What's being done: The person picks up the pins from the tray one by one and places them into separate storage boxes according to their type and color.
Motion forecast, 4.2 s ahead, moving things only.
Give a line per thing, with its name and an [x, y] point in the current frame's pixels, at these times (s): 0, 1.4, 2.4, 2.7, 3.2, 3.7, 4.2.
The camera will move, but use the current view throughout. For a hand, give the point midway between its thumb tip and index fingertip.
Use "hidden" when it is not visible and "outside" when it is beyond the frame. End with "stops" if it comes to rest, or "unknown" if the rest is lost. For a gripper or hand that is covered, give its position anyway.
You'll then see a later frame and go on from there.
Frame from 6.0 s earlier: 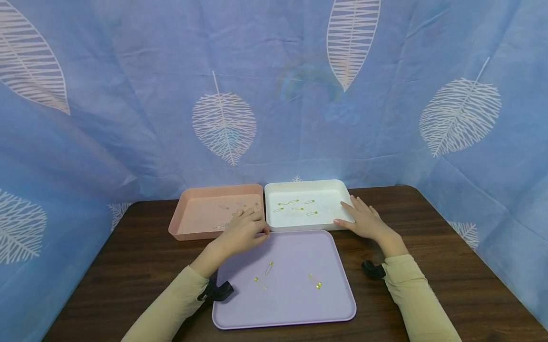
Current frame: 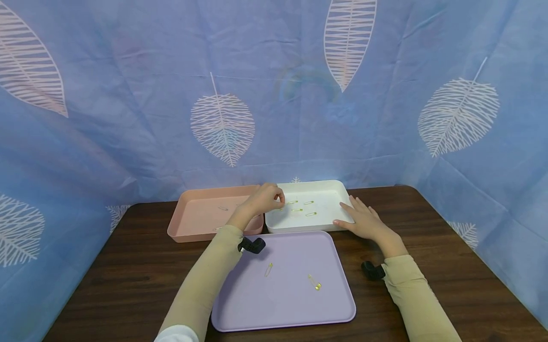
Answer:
left hand: [290, 206] [283, 210] [273, 235] [273, 244] [277, 260] [277, 266] [276, 269]

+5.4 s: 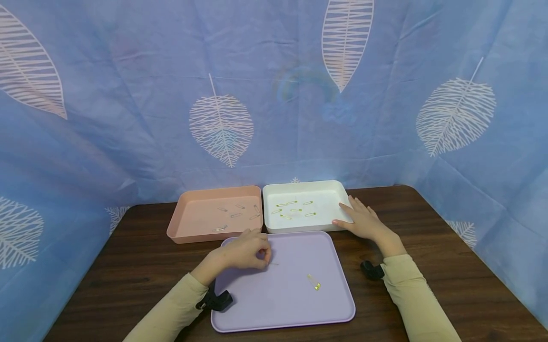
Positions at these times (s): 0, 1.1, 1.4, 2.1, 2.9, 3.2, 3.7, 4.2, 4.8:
gold safety pin: [273, 264] [280, 227] [283, 217] [285, 202] [283, 197] [282, 197] hidden hidden [281, 201]
left hand: [270, 264] [280, 227] [283, 217] [288, 201] [286, 193] [285, 193] [285, 193] [284, 195] [282, 200]

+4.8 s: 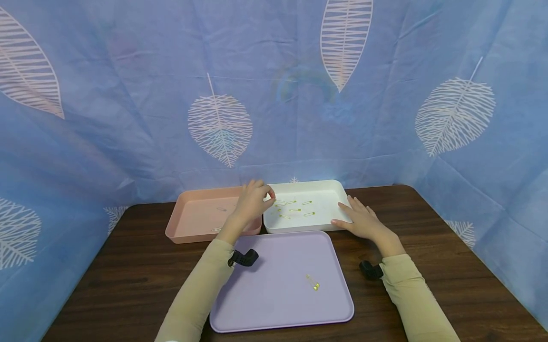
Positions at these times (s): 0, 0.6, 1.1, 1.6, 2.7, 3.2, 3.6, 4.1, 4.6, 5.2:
gold safety pin: [313, 281] [313, 281] [313, 281] [313, 281] [313, 281] [313, 282] [313, 281] [313, 268] [306, 252] [299, 226]
left hand: [281, 200] [287, 215] [302, 230] [317, 256] [314, 280] [312, 279] [310, 278] [309, 266] [303, 249] [298, 225]

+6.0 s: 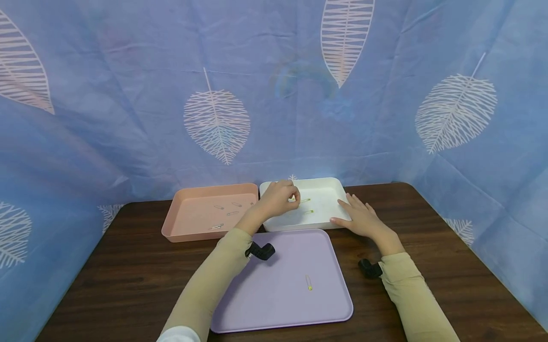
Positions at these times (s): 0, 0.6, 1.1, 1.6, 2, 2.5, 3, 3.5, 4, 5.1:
left hand: [303, 201] [312, 199] [316, 201] [316, 200] [316, 200] [313, 199] [311, 201] [311, 209] [307, 223] [317, 264]

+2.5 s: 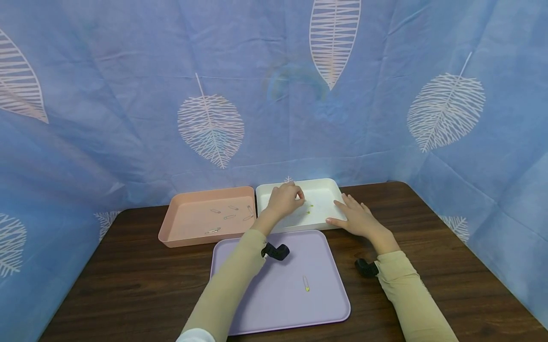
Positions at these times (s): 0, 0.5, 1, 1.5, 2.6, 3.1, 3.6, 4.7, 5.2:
gold safety pin: [307, 284] [307, 284] [307, 284] [307, 284] [307, 284] [307, 284] [307, 284] [307, 273] [305, 259]
left hand: [309, 200] [307, 202] [306, 210] [303, 224] [313, 265] [311, 278] [308, 280] [305, 272] [303, 256]

